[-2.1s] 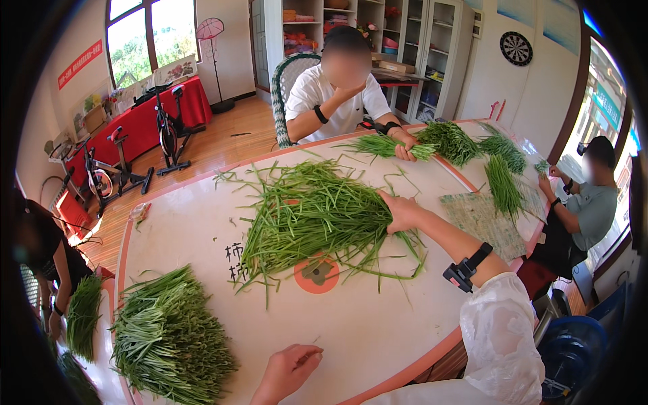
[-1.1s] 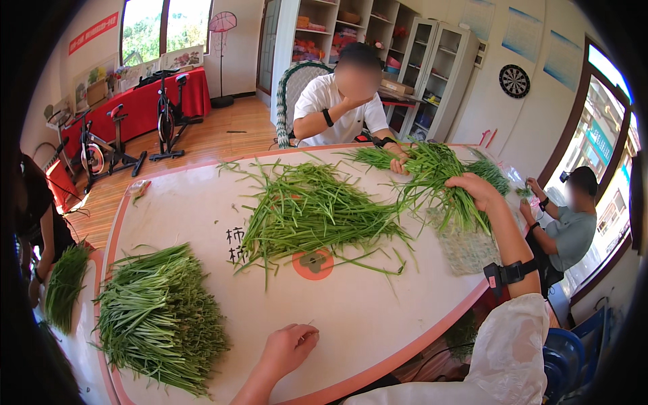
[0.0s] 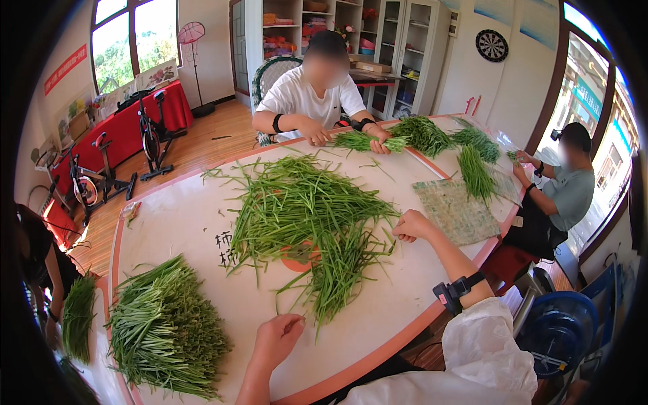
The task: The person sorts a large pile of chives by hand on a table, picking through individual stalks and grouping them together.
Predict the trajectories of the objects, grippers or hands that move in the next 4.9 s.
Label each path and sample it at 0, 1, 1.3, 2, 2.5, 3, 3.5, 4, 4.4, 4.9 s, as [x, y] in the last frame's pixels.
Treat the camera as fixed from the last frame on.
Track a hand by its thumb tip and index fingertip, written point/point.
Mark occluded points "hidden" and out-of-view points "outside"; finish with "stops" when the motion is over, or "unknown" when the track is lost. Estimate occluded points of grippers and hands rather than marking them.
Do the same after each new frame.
single chive stalk: hidden hidden hidden hidden [332, 266] [284, 300] [292, 313] [292, 315] [296, 319] [310, 313]
left hand: [301, 324]/[300, 320] [304, 325]/[303, 320] [305, 324]/[304, 320] [286, 311]/[289, 304] [277, 305]/[284, 297] [249, 296]/[254, 289] [253, 299]/[260, 294] [252, 299]/[259, 296] [248, 300]/[252, 301] [251, 301]/[256, 302]
right hand: [395, 232]/[401, 235] [371, 278]/[367, 268] [354, 270]/[328, 263] [355, 257]/[356, 245] [305, 268]/[307, 265] [295, 309]/[299, 308] [389, 264]/[388, 256] [320, 318]/[317, 303] [337, 329]/[333, 333] [363, 316]/[363, 318]

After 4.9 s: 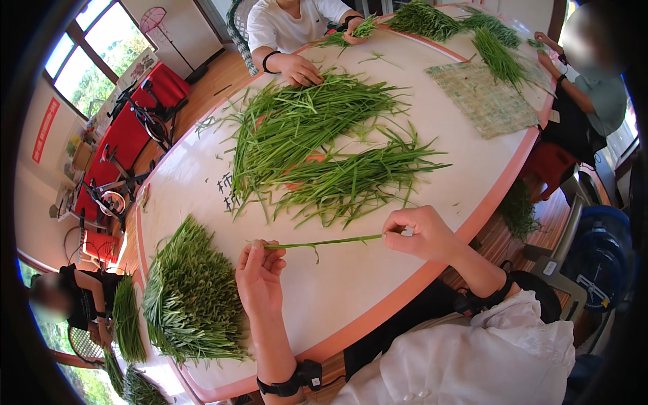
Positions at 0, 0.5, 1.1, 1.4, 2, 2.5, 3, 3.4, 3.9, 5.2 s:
single chive stalk: [322, 243] [308, 257] [304, 285] [306, 291] [305, 292] [305, 294] [307, 296] [308, 297] [307, 292] [304, 290]
thin forked chive stalk: hidden hidden hidden [336, 206] [331, 244] [322, 243] [330, 254] [340, 260] [320, 277] [303, 303]
left hand: [254, 243]/[261, 243] [257, 245]/[265, 241] [276, 250]/[277, 244] [273, 242]/[277, 230] [269, 238]/[275, 233] [276, 240]/[282, 239] [291, 243]/[293, 244] [307, 247]/[307, 249] [267, 244]/[278, 241] [267, 243]/[279, 236]
right hand: [388, 236]/[389, 238] [429, 206]/[433, 199] [329, 182]/[328, 175] [301, 206]/[299, 208] [308, 239]/[309, 248] [409, 206]/[405, 204] [306, 252]/[308, 242] [312, 232]/[314, 234] [443, 164]/[438, 170] [354, 158]/[350, 151]

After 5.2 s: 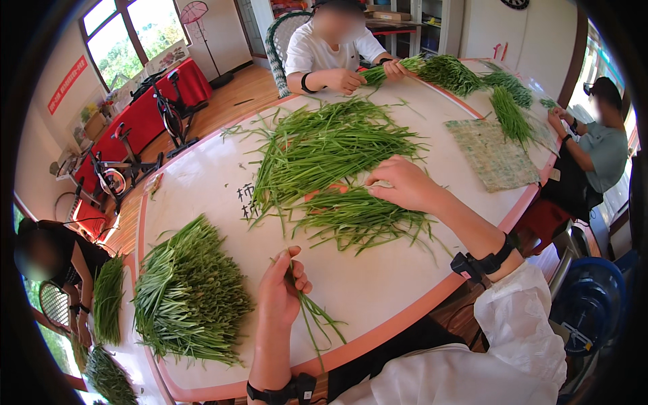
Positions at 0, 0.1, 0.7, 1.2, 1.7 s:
single chive stalk: hidden hidden hidden [387, 214] [333, 246]
right hand: [376, 192]/[373, 186] [349, 198]/[346, 191] [354, 210]/[351, 205] [383, 204]/[380, 197] [360, 240]/[354, 232]

